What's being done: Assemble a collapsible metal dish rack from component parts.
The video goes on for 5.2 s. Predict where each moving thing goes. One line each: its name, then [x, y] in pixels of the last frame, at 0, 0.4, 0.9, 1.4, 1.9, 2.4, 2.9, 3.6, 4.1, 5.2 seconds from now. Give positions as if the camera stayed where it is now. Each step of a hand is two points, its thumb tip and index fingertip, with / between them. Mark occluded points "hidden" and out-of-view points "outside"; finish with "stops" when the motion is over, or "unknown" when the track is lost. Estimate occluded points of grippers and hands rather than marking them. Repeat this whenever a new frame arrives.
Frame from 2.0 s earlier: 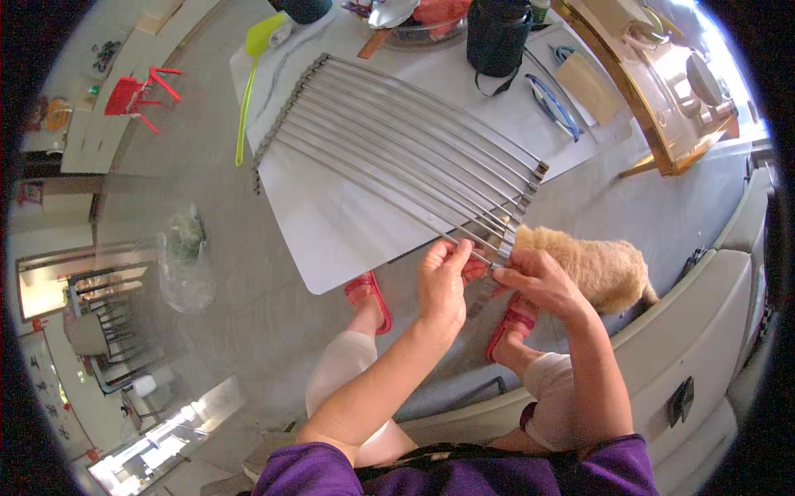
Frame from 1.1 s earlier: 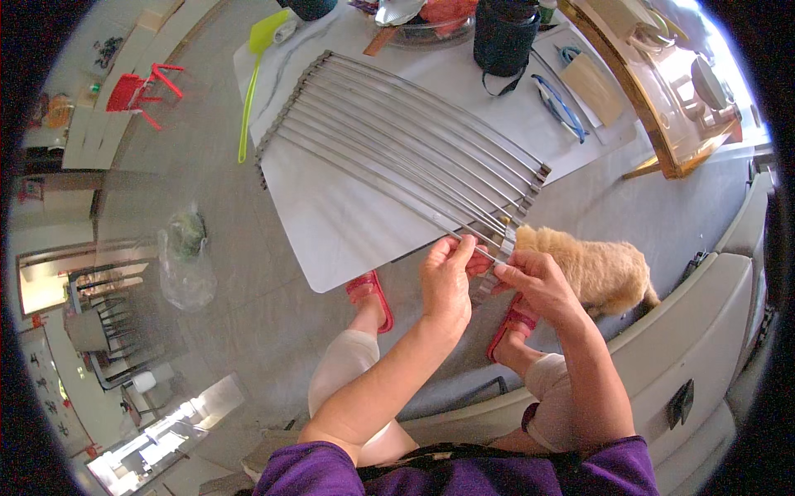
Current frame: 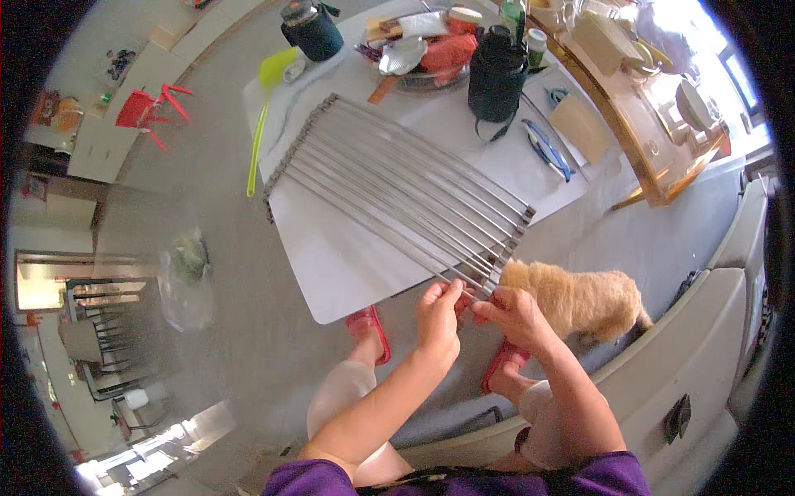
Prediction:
roll-up metal dish rack: [397, 191] [397, 193] [397, 197] [390, 194] [399, 182] [395, 202] [396, 207] [389, 202] [385, 202] [393, 199]
left hand: [457, 279]/[461, 287] [450, 284]/[451, 280] [456, 276]/[448, 284] [472, 298]/[481, 303] [288, 187]/[268, 174] [293, 251]/[276, 239] [277, 183]/[270, 164] [282, 183]/[275, 162] [273, 191]/[268, 171] [264, 227]/[269, 227]
right hand: [480, 306]/[488, 309] [502, 287]/[498, 292] [492, 289]/[494, 278] [519, 253]/[518, 247] [527, 246]/[534, 233] [532, 233]/[539, 212] [535, 171]/[539, 151] [522, 162]/[522, 138] [531, 166]/[528, 143] [539, 237]/[532, 253]

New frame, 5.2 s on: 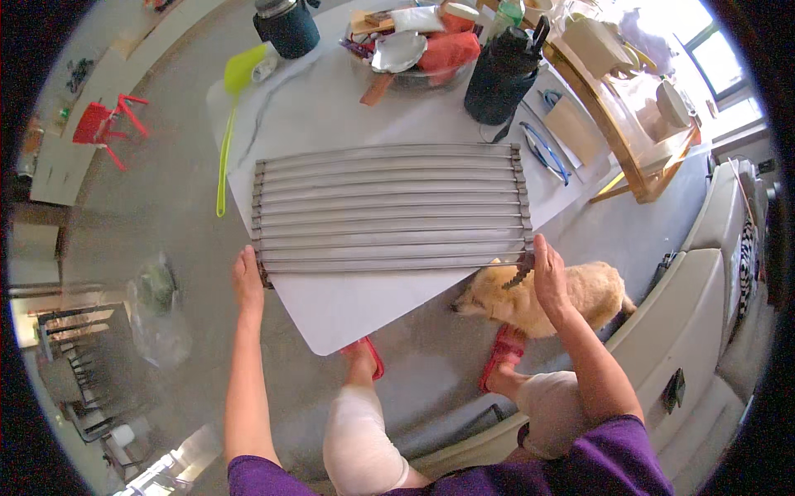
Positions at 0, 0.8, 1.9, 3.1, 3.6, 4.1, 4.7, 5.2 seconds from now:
roll-up metal dish rack: [391, 208] [381, 210] [396, 206] [411, 276] [460, 404] [479, 352] [484, 361] [441, 417]
left hand: [246, 248]/[249, 247] [251, 258]/[259, 259] [246, 309]/[246, 309] [268, 303]/[265, 304] [286, 427]/[279, 417] [365, 387]/[364, 386] [400, 411]/[398, 417] [321, 469]/[332, 473]
right hand: [540, 237]/[530, 253] [532, 232]/[518, 248] [545, 292]/[539, 275] [546, 274]/[538, 267] [614, 345]/[607, 327] [605, 306]/[598, 297] [601, 303]/[592, 299] [624, 269]/[610, 267]

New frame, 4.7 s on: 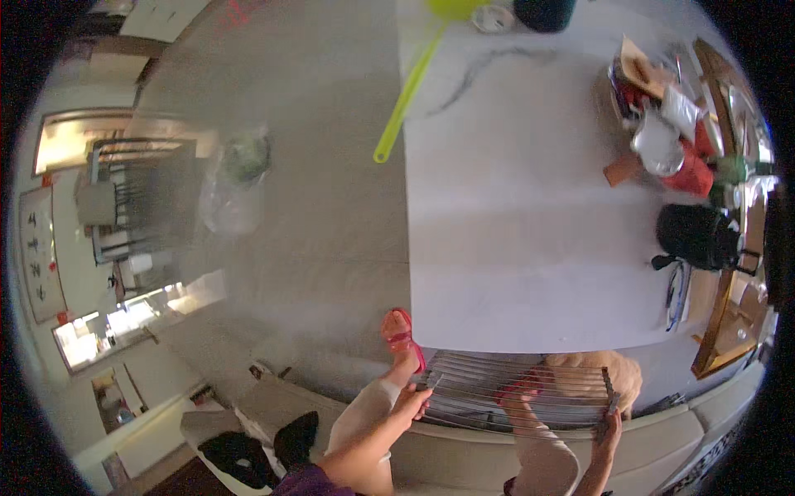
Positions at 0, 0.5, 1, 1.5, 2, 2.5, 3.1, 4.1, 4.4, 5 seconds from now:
roll-up metal dish rack: [515, 392] [479, 448] [158, 418] [90, 343] [79, 330] [62, 300] [79, 333] [90, 336] stops
left hand: [430, 389]/[425, 392] [350, 421]/[357, 426] [166, 405]/[175, 407] [119, 393]/[121, 385] [112, 395]/[118, 392] [85, 357]/[92, 357] [99, 376]/[106, 378] [104, 362]/[107, 363] [105, 355]/[107, 354] [105, 353]/[107, 353]
right hand: [614, 411]/[612, 401] [640, 444]/[637, 432] unknown

